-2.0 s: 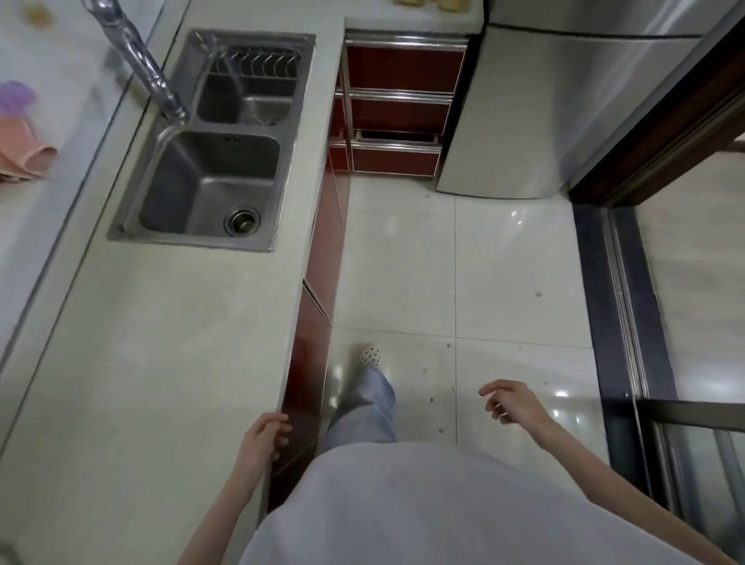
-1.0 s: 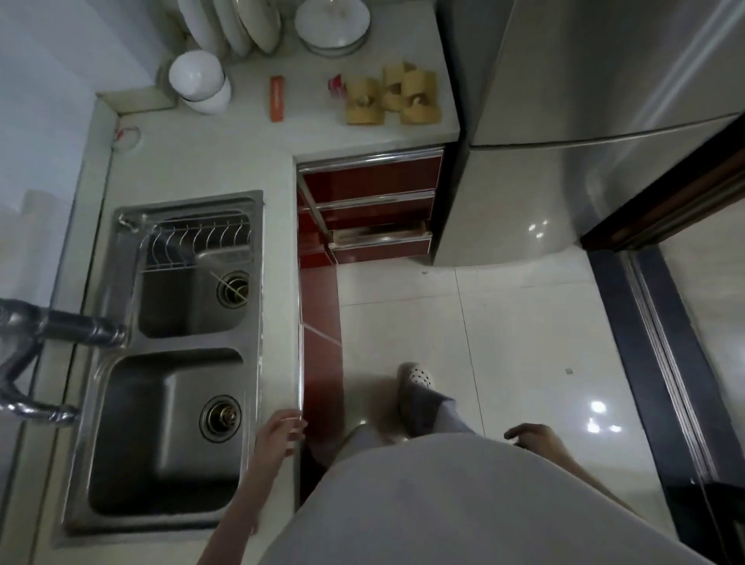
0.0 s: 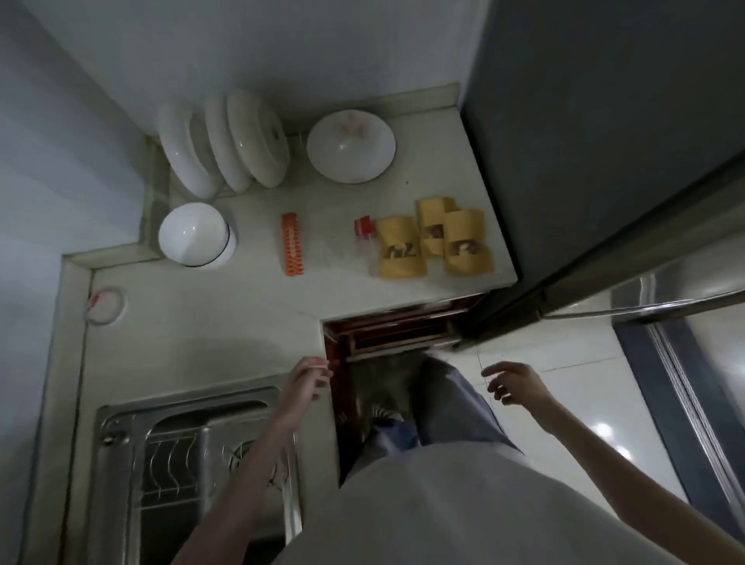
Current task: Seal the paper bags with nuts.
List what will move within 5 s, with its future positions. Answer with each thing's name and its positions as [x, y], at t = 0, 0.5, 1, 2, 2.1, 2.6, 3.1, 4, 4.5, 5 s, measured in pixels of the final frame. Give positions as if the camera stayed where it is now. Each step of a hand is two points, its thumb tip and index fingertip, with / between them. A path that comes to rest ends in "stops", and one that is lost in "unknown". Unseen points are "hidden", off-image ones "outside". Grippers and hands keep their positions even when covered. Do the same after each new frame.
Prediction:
brown paper bag of nuts: [400, 247] [400, 247] [399, 253] [385, 247] [383, 243] [371, 186] [350, 133] [357, 147] [365, 165] [380, 164]
left hand: [320, 372]/[329, 366] [391, 236]/[396, 231] [380, 228]/[370, 216] [357, 224]/[364, 215] [358, 219]/[364, 207] [345, 158]/[351, 152] [300, 96]/[331, 84] [321, 85]/[326, 86] [326, 102]/[332, 98] [341, 91]/[340, 104]
right hand: [505, 388]/[485, 382] [423, 235]/[413, 228] [416, 239]/[410, 239] [392, 222]/[388, 211] [391, 216]/[388, 208] [375, 145]/[369, 143] [371, 84]/[339, 82] [384, 76]/[357, 81] [391, 93]/[367, 94] [402, 78]/[394, 81]

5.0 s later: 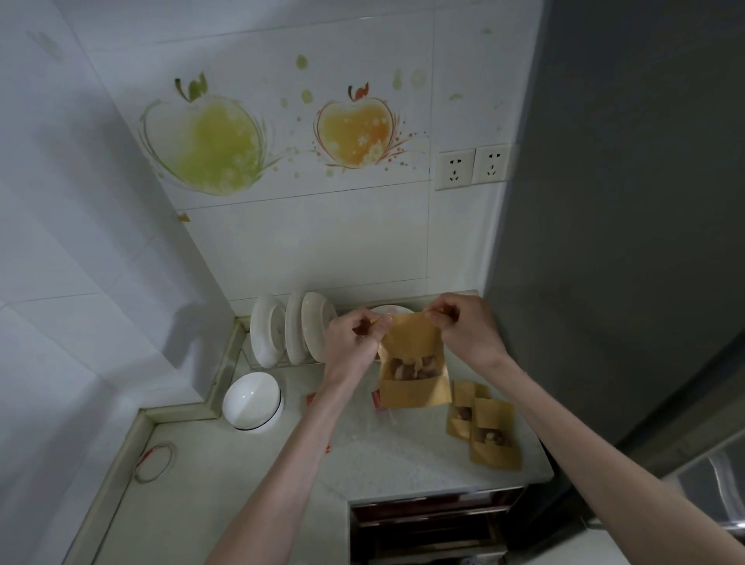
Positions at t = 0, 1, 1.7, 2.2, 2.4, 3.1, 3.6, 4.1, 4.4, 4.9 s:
brown paper bag of nuts: [413, 361] [422, 468] [414, 427] stops
brown paper bag of nuts: [495, 435] [495, 435] [493, 436] [500, 442] [499, 445] [449, 345] [427, 317] [422, 318] [426, 322] [418, 327]
left hand: [389, 317]/[387, 325] [398, 449]/[392, 435] [442, 402]/[444, 395] [480, 411]/[475, 404] [490, 412]/[477, 410] [445, 328]/[446, 320] [398, 289]/[418, 279] [400, 294]/[415, 284] [396, 294]/[419, 288] [390, 286]/[398, 290]
right hand: [429, 312]/[423, 316] [431, 440]/[432, 441] [503, 414]/[495, 413] [514, 427]/[506, 417] [505, 422]/[509, 419] [457, 325]/[456, 320] [450, 298]/[427, 293] [444, 298]/[429, 295] [454, 299]/[436, 299] [441, 284]/[441, 294]

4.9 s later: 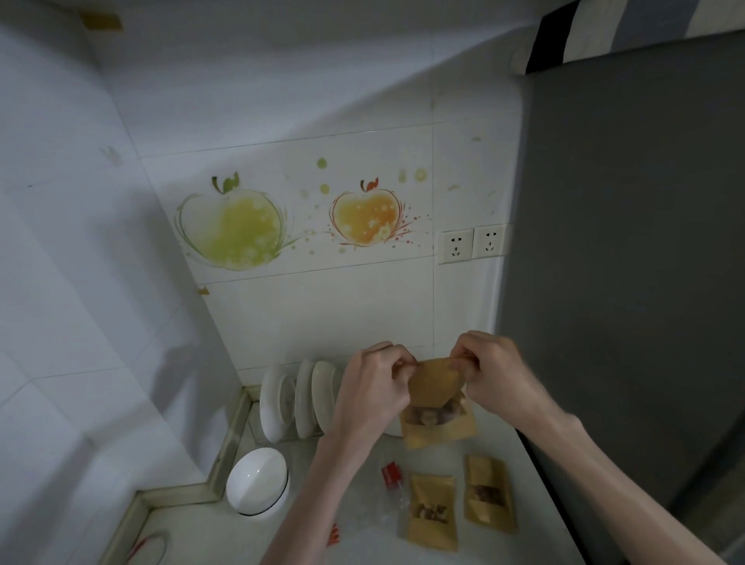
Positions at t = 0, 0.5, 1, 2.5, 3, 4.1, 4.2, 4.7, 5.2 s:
brown paper bag of nuts: [435, 403] [438, 444] [456, 557] [449, 497] stops
brown paper bag of nuts: [490, 493] [490, 493] [490, 493] [492, 481] [460, 431] [428, 414] [429, 421] [433, 429] [439, 459]
left hand: [407, 363]/[415, 366] [401, 403]/[407, 405] [449, 542]/[436, 537] [486, 451]/[481, 446] [458, 401]/[458, 395] [399, 376]/[422, 371] [400, 382]/[425, 377] [414, 382]/[415, 393] [414, 415]/[430, 420]
right hand: [455, 360]/[456, 370] [444, 398]/[448, 405] [457, 545]/[467, 537] [495, 454]/[492, 443] [465, 400]/[459, 400] [450, 373]/[437, 379] [451, 378]/[441, 387] [450, 381]/[442, 387] [443, 404]/[454, 415]

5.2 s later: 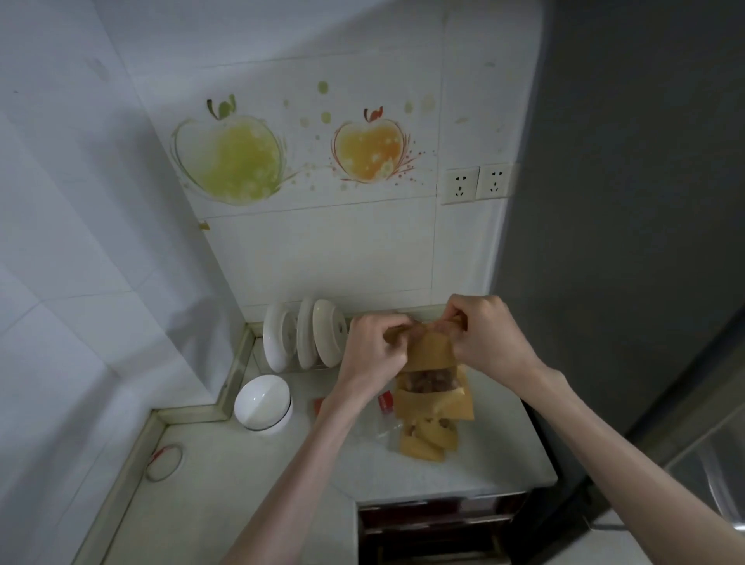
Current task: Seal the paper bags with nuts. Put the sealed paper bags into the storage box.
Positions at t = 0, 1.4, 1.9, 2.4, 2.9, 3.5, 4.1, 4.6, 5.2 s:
brown paper bag of nuts: [432, 374] [469, 439] [475, 427] stops
left hand: [411, 333]/[426, 337] [394, 443]/[390, 445] [361, 525]/[368, 520] outside outside unknown
right hand: [438, 323]/[448, 332] [481, 456]/[478, 448] [482, 505]/[484, 507] [420, 564]/outside outside outside unknown

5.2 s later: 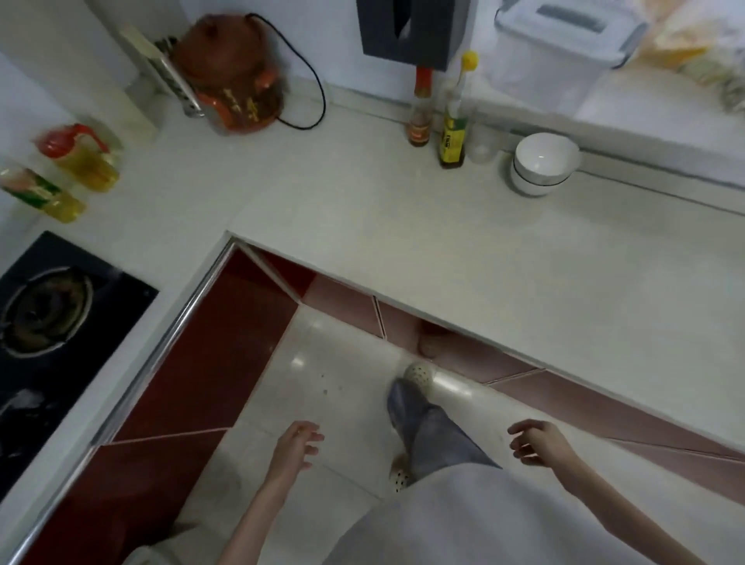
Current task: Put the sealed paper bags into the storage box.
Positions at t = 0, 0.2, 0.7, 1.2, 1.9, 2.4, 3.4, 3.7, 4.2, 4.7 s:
clear plastic storage box: [552, 72] [552, 72] [552, 72] [552, 72] [548, 64] [598, 24] [684, 313] outside outside outside
white box lid with gray handle: [570, 21] [570, 21] [570, 21] [570, 21] [568, 28] outside outside outside outside outside
left hand: [311, 431]/[319, 433] [309, 355]/[315, 358] [383, 201]/[389, 202] [491, 41]/[498, 44] [521, 3]/outside outside outside outside outside outside
right hand: [532, 444]/[511, 439] [496, 378]/[479, 371] [495, 227]/[484, 218] [554, 109]/[546, 96] [625, 40]/[640, 34] outside outside outside outside unknown

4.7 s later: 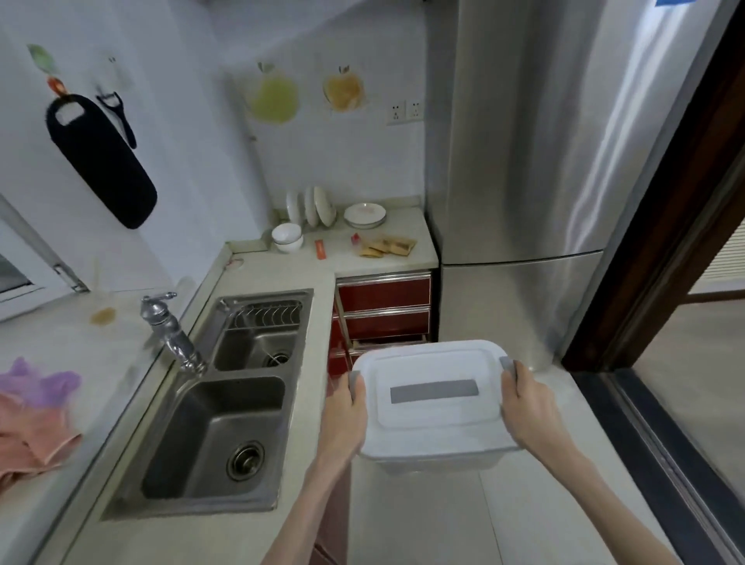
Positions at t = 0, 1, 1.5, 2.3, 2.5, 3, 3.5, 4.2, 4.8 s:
clear plastic storage box: [435, 431] [362, 264] [341, 240] [318, 238] [316, 234] [309, 227] stops
white box lid with gray handle: [434, 395] [360, 250] [338, 232] [316, 235] [314, 232] [300, 223] [249, 249] [256, 251] [270, 235]
left hand: [358, 370]/[366, 373] [319, 249]/[324, 259] [302, 237]/[308, 246] [286, 250]/[284, 249] [285, 245]/[286, 245] [278, 241]/[274, 245] [249, 275]/[244, 276] [251, 265]/[245, 266] [348, 213]/[349, 211]
right hand: [509, 369]/[507, 366] [395, 234]/[396, 237] [370, 219]/[368, 224] [344, 228]/[343, 227] [345, 227]/[343, 228] [325, 216]/[326, 218] [267, 239]/[264, 238] [269, 243]/[262, 247] [373, 213]/[371, 212]

